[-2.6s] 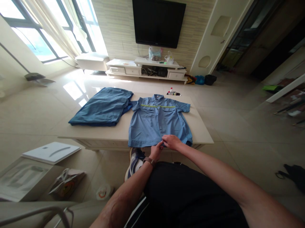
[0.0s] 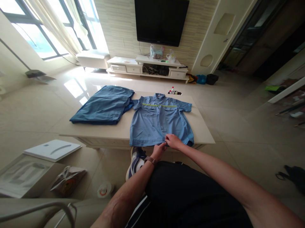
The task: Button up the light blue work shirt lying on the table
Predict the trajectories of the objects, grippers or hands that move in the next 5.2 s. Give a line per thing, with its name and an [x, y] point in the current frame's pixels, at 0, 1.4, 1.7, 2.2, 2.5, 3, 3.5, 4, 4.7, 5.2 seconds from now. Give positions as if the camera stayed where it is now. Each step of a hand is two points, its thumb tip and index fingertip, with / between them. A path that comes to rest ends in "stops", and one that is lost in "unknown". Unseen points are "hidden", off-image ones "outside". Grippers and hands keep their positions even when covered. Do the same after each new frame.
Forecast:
left hand: [168, 142]/[165, 144] [169, 143]/[165, 147] [167, 141]/[169, 146] [166, 140]/[165, 144] [168, 141]/[165, 143] [167, 143]/[165, 147] [164, 141]/[163, 144] [167, 148]/[165, 151] [163, 143]/[164, 144] [165, 139]/[164, 138]

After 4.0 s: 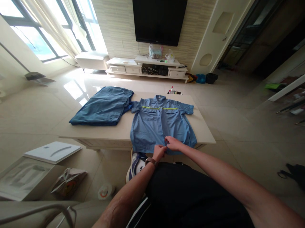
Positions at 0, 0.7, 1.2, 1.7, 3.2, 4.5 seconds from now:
left hand: [167, 148]/[165, 151] [163, 143]/[164, 144] [165, 139]/[164, 138] stops
right hand: [168, 146]/[164, 142] [169, 142]/[167, 141] [170, 141]/[168, 142] [168, 138]/[165, 139] stops

